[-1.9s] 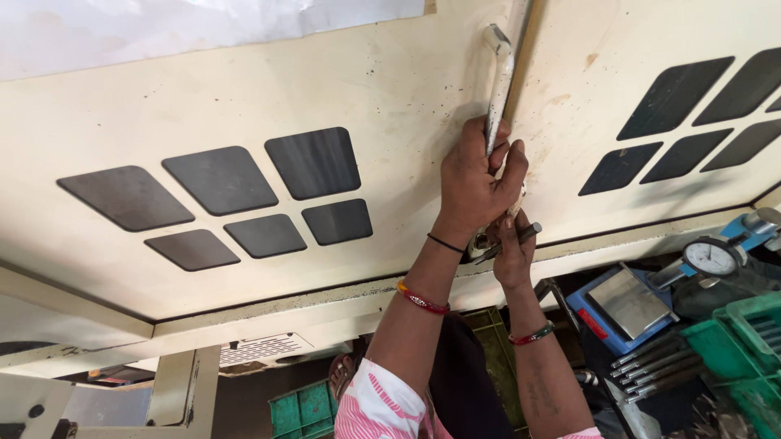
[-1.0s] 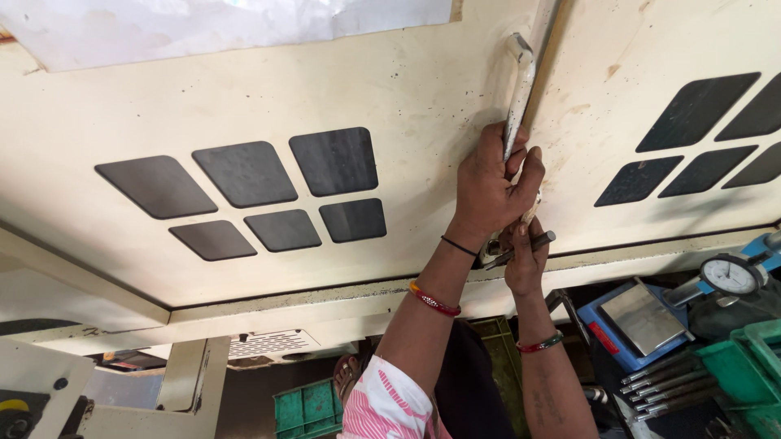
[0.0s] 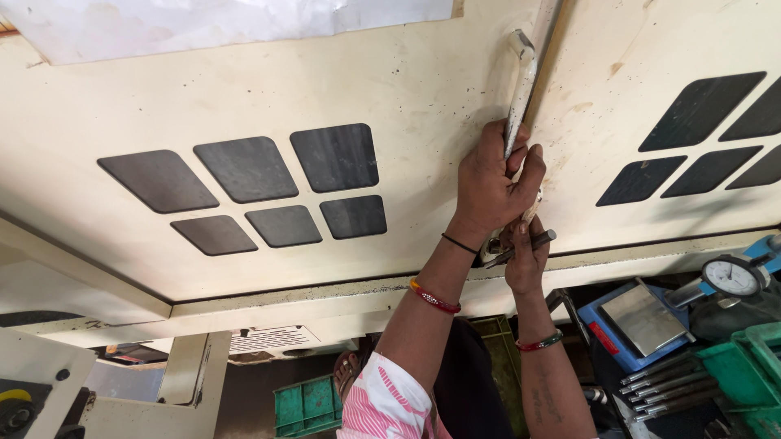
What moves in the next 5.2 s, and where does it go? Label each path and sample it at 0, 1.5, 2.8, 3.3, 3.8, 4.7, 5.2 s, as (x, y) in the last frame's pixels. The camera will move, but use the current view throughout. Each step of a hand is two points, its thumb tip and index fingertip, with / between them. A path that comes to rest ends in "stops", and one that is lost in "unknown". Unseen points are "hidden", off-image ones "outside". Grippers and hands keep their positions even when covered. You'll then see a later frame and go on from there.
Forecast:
left hand: (539, 150)/(522, 136) (539, 150)/(522, 137) (611, 95)/(594, 62) (643, 74)/(570, 80) (646, 43)/(577, 81) (644, 40)/(579, 84) (641, 39)/(579, 83)

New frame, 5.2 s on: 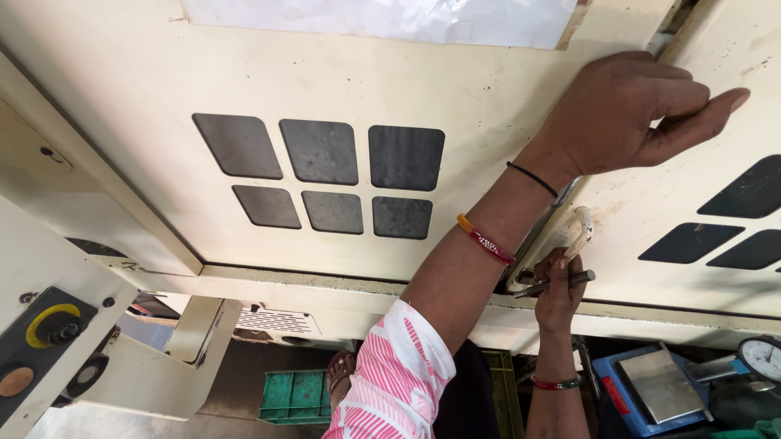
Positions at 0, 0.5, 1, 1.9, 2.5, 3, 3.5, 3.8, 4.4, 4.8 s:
left hand: (755, 105)/(669, 135) (758, 103)/(674, 133) (756, 109)/(669, 138) (745, 100)/(658, 131) (749, 96)/(663, 129) (748, 94)/(660, 127) (750, 87)/(664, 124) (748, 87)/(663, 122) (749, 88)/(663, 123) (740, 88)/(654, 123)

